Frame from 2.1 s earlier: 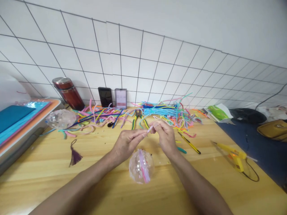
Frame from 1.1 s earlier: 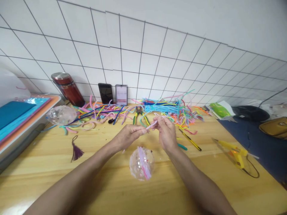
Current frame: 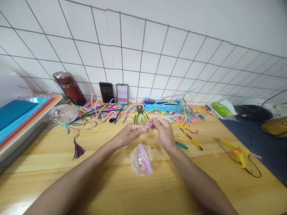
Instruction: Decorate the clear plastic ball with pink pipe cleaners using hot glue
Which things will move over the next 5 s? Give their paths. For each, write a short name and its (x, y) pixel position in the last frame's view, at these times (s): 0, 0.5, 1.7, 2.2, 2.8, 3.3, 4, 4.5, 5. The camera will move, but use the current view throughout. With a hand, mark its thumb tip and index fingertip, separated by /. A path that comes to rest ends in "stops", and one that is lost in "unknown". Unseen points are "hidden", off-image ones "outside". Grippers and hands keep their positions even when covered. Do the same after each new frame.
pale pink pipe cleaner: (147, 127) (147, 127) (148, 125) (149, 124) (154, 121) stops
left hand: (148, 128)/(141, 136) (148, 128)/(141, 135) (149, 127)/(145, 134) (147, 128)/(144, 133) (142, 128)/(142, 134) (145, 125)/(145, 130) (146, 130)/(142, 135) (145, 134)/(146, 133) (147, 131)/(142, 136)
right hand: (153, 117)/(148, 123) (153, 116)/(148, 123) (150, 118)/(147, 125) (152, 116)/(148, 123) (151, 117)/(148, 122) (155, 115)/(153, 119) (154, 115)/(152, 121) (149, 119)/(148, 125) (155, 115)/(154, 120)

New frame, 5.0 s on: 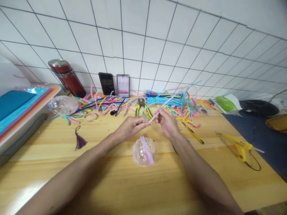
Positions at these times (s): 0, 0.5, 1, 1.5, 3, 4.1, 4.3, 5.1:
pale pink pipe cleaner: (157, 115) (158, 113) (157, 114) (156, 115) (165, 117) (155, 126) (158, 128) (150, 123)
left hand: (149, 124)/(144, 129) (146, 120)/(144, 124) (147, 121)/(143, 127) (147, 120)/(140, 128) (144, 122)/(136, 129) (133, 133)/(133, 137) (135, 136)/(135, 139) (128, 128)/(133, 128)
right hand: (158, 107)/(156, 114) (160, 107)/(160, 114) (151, 112)/(152, 118) (158, 108)/(153, 115) (186, 110)/(180, 113) (189, 125)/(185, 126) (198, 126)/(194, 129) (180, 131)/(178, 131)

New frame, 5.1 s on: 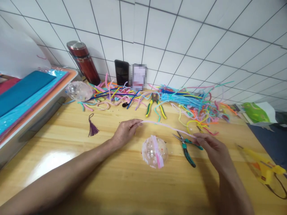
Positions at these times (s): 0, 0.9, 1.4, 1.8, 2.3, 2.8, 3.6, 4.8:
pale pink pipe cleaner: (168, 126) (160, 126) (159, 132) (163, 138) stops
pale pink pipe cleaner: hidden hidden hidden hidden hidden (217, 111) (174, 115) (172, 114)
left hand: (139, 124)/(143, 124) (130, 112)/(132, 112) (124, 119)/(124, 120) (127, 113)/(126, 112) (135, 122)/(135, 122) (134, 121)/(135, 121) (157, 110)/(153, 116) (146, 108)/(145, 110)
right hand: (196, 137)/(193, 136) (191, 135)/(188, 137) (187, 143)/(184, 145) (184, 148)/(182, 148) (208, 116)/(208, 116) (220, 106)/(218, 112) (183, 120)/(184, 125) (201, 118)/(202, 124)

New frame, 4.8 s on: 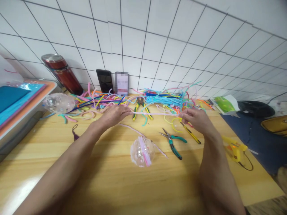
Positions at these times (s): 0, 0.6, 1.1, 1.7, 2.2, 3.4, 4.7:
pale pink pipe cleaner: (155, 114) (155, 113) (153, 113) (149, 118) (145, 126) (146, 131) (146, 131)
left hand: (131, 112)/(132, 114) (126, 110)/(126, 114) (141, 115)/(141, 117) (135, 116)/(138, 119) (129, 119)/(131, 121) (127, 118)/(128, 117) (136, 129)/(138, 132)
right hand: (179, 114)/(181, 120) (185, 115)/(184, 116) (160, 118)/(157, 110) (157, 118)/(156, 122) (161, 135)/(159, 138) (199, 114)/(197, 115) (211, 89)/(208, 92)

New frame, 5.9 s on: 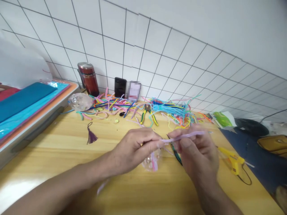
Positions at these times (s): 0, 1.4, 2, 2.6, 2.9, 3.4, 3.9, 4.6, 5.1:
pale pink pipe cleaner: (165, 142) (159, 125) (164, 122) (164, 120) (165, 119) (164, 121) (156, 129) stops
clear plastic ball with pink bands: (152, 159) (152, 159) (152, 159) (152, 159) (152, 159) (152, 159) (152, 159) (150, 153) (150, 150)
left hand: (165, 143)/(163, 151) (145, 126)/(144, 130) (143, 123)/(141, 128) (143, 124)/(140, 128) (142, 121)/(139, 126) (142, 124)/(139, 129) (138, 119)/(132, 128) (153, 163)/(152, 141) (151, 164)/(153, 138)
right hand: (180, 138)/(186, 137) (189, 116)/(179, 121) (205, 112)/(193, 117) (201, 110)/(193, 114) (201, 111)/(193, 114) (191, 111)/(188, 115) (184, 117)/(189, 113) (157, 159)/(157, 143) (157, 158)/(156, 143)

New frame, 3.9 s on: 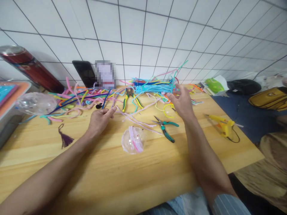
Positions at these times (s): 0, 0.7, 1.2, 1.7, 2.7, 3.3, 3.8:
clear plastic ball with pink bands: (134, 140) (133, 141) (133, 138) (132, 144) (133, 148) (129, 142) (130, 143)
left hand: (116, 108)/(112, 118) (134, 151)/(135, 128) (137, 151)/(132, 125) (136, 156)/(130, 134) (137, 158)/(134, 136) (136, 154)/(128, 129) (135, 155)/(128, 130)
right hand: (167, 93)/(173, 86) (141, 145)/(140, 129) (143, 143)/(140, 129) (143, 150)/(137, 132) (141, 156)/(135, 141) (139, 152)/(136, 132) (136, 156)/(135, 131)

